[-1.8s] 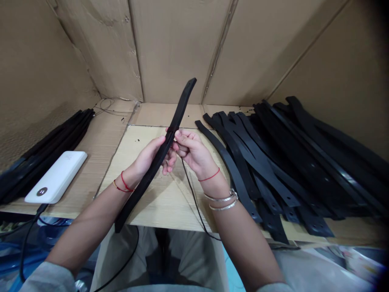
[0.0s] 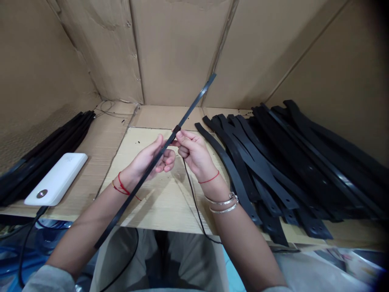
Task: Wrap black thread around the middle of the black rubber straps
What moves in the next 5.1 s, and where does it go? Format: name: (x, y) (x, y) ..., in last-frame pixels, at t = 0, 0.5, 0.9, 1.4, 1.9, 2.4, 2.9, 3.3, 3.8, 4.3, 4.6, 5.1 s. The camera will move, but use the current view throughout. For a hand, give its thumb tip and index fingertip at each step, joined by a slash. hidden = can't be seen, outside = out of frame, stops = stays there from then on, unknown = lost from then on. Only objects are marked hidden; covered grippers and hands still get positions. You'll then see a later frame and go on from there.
black rubber strap: (170, 140) (165, 144) (163, 143) (162, 144) (164, 144) (161, 143) (163, 143) (167, 142) (165, 140) (167, 141) (170, 141) (165, 145)
black thread: (189, 180) (188, 181) (188, 181) (184, 182) (183, 182) (190, 182) (181, 182) (186, 182) (188, 180) (187, 179) (191, 180) (191, 180)
left hand: (165, 134)/(178, 148) (171, 140)/(175, 148) (169, 137)/(172, 147) (170, 138)/(168, 149) (167, 139)/(166, 151) (169, 138)/(169, 147) (168, 140)/(168, 151) (166, 135)/(179, 152) (168, 139)/(167, 142) (165, 139)/(172, 143) (169, 137)/(177, 145) (172, 145)/(175, 148)
right hand: (176, 133)/(173, 136) (172, 133)/(176, 142) (170, 134)/(170, 136) (170, 137)/(171, 139) (171, 136)/(164, 140) (171, 132)/(169, 136) (170, 134)/(164, 136) (172, 135)/(173, 142) (172, 133)/(177, 141) (175, 134)/(169, 133) (175, 133)/(174, 136) (172, 133)/(174, 144)

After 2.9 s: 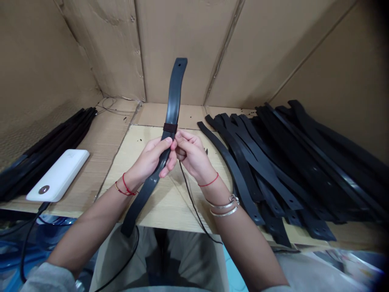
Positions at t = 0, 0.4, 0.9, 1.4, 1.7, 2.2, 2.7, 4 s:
black thread: (185, 181) (190, 181) (192, 179) stops
left hand: (173, 138)/(173, 149) (171, 132)/(183, 150) (173, 137)/(171, 140) (170, 137)/(176, 142) (174, 135)/(181, 144) (177, 143)/(179, 147) (170, 136)/(175, 146) (170, 135)/(171, 136)
right hand: (175, 132)/(168, 134) (177, 133)/(177, 140) (176, 131)/(182, 140) (180, 132)/(173, 131) (181, 131)/(178, 135) (176, 132)/(179, 142) (178, 133)/(178, 143) (178, 131)/(180, 137)

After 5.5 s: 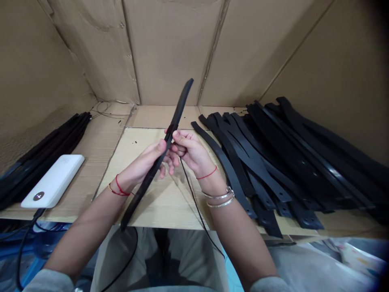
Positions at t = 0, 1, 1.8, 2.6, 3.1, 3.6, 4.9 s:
black rubber strap: (167, 141) (167, 138) (164, 137) (164, 136) (166, 137) (160, 136) (165, 137)
left hand: (169, 142)/(177, 151) (163, 136)/(172, 142) (164, 139)/(173, 141) (162, 136)/(172, 138) (171, 145)/(171, 147) (159, 132)/(170, 137) (165, 138)/(174, 146)

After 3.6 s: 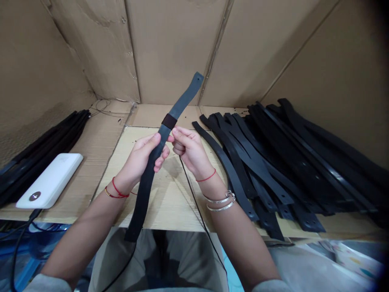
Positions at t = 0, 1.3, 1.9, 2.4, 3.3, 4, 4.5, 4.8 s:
black rubber strap: (163, 135) (168, 137) (167, 137) (165, 138) (172, 137) (170, 136) (170, 135) (174, 137)
left hand: (162, 132)/(173, 137) (168, 137)/(177, 146) (169, 137)/(175, 145) (166, 136)/(173, 144) (179, 152)/(177, 147) (170, 141)/(176, 149) (164, 136)/(170, 150) (165, 136)/(171, 156)
right hand: (173, 129)/(172, 137) (176, 129)/(178, 136) (175, 127)/(175, 132) (173, 127)/(173, 132) (182, 126)/(183, 134) (179, 125)/(187, 138) (181, 127)/(183, 133) (181, 128)/(179, 132)

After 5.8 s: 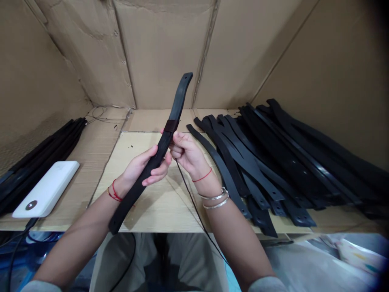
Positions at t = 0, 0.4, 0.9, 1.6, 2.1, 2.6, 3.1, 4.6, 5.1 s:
black rubber strap: (165, 140) (164, 140) (164, 138) (165, 138) (157, 140) (157, 143) (154, 145) (149, 147) (158, 148)
black thread: (184, 181) (186, 181) (185, 179) (185, 180) (181, 179) (182, 181) (181, 181) (176, 182) (177, 183)
left hand: (160, 146)/(169, 162) (169, 159)/(164, 154) (163, 145)/(169, 153) (161, 142)/(170, 153) (164, 155)/(154, 160) (155, 160)/(157, 164) (156, 138)/(157, 158) (149, 140)/(151, 160) (151, 139)/(164, 168)
right hand: (173, 133)/(161, 134) (170, 132)/(167, 136) (170, 130)/(180, 142) (170, 132)/(172, 138) (163, 135)/(164, 140) (161, 135)/(167, 141) (156, 139)/(157, 148) (157, 141)/(160, 148) (162, 145)/(150, 146)

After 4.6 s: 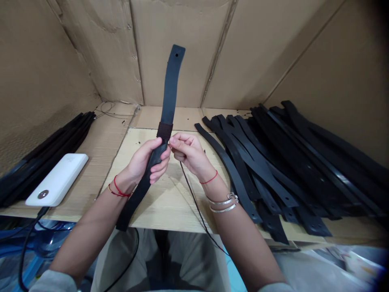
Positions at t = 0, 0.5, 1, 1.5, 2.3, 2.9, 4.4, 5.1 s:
black rubber strap: (162, 144) (170, 146) (164, 141) (168, 144) (165, 142) (164, 143) (167, 140) (170, 138)
left hand: (163, 137)/(162, 158) (164, 136)/(175, 167) (169, 138)/(171, 147) (165, 136)/(175, 157) (167, 143)/(161, 153) (175, 142)/(172, 153) (174, 144)/(169, 154) (167, 137)/(174, 148)
right hand: (170, 139)/(171, 146) (175, 143)/(161, 144) (173, 135)/(173, 142) (176, 138)/(165, 134) (173, 137)/(174, 143) (170, 137)/(170, 141) (175, 135)/(171, 135) (178, 131)/(181, 138)

